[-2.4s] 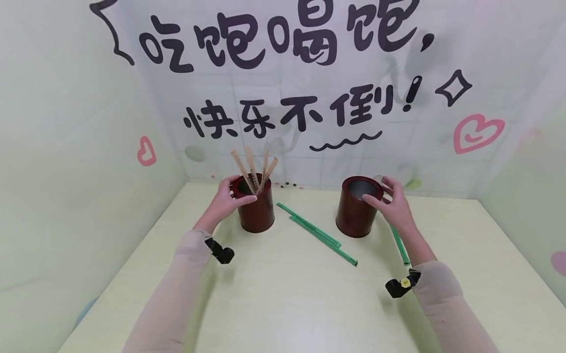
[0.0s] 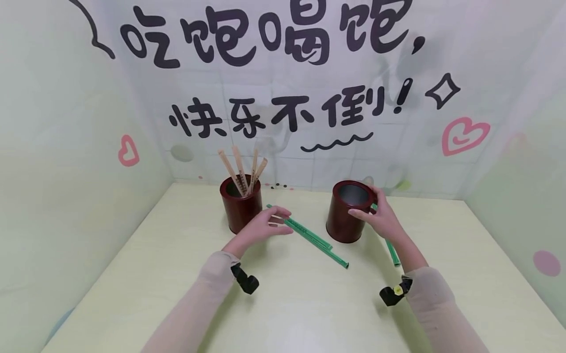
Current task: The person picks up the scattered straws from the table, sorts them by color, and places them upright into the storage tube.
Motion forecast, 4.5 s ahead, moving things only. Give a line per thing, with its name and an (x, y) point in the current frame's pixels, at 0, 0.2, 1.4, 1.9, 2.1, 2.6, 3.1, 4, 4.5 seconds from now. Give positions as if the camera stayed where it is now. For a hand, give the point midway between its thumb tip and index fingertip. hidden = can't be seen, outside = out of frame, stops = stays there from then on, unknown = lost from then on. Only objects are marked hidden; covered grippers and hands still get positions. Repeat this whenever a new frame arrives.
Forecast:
green wrapped straw with bent tip: (316, 244) (316, 244) (319, 247) (325, 246) (313, 259) (322, 233) (331, 192) (335, 186) (335, 186)
left hand: (282, 221) (286, 221) (282, 227) (283, 228) (282, 223) (281, 203) (273, 174) (295, 181) (279, 208)

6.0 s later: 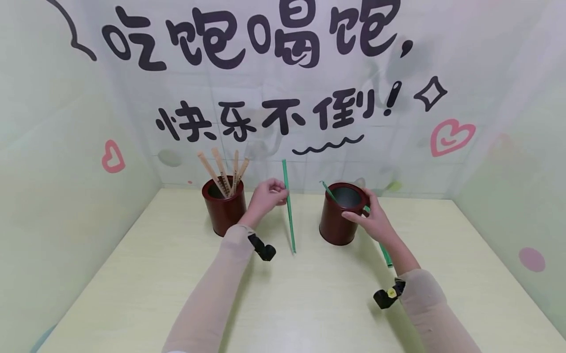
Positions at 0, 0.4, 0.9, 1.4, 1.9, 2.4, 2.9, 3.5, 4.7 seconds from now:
dark red storage tube: hidden (334, 215) (323, 215) (324, 215) (323, 216) (324, 216) (314, 217) stops
green wrapped straw: (289, 207) (294, 166) (315, 178) (308, 201) stops
green wrapped straw: hidden hidden (399, 252) (399, 252) (399, 252) (399, 252) (399, 252) (399, 252) (407, 216)
left hand: (279, 191) (279, 157) (290, 160) (295, 178) (306, 196) (309, 198) (300, 200) stops

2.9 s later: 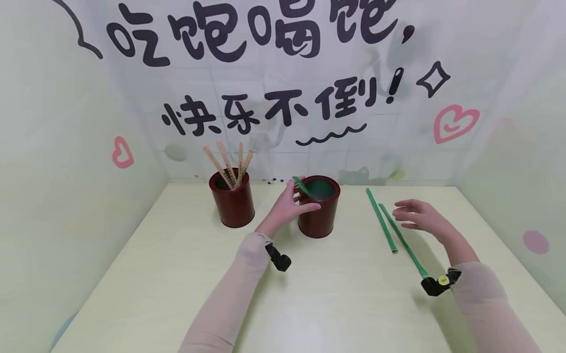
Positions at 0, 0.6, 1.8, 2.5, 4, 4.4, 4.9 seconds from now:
green wrapped straw: (403, 240) (403, 239) (410, 203) (390, 150) (337, 184) (309, 190) (309, 190)
right hand: (386, 209) (396, 237) (400, 210) (368, 164) (337, 180) (346, 187) (376, 199)

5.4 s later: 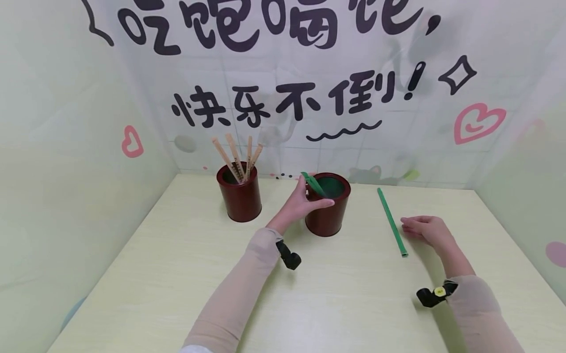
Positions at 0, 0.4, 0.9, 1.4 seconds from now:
green wrapped straw: (392, 222) (390, 223) (387, 203) (385, 166)
right hand: (392, 221) (388, 236) (383, 222) (373, 192)

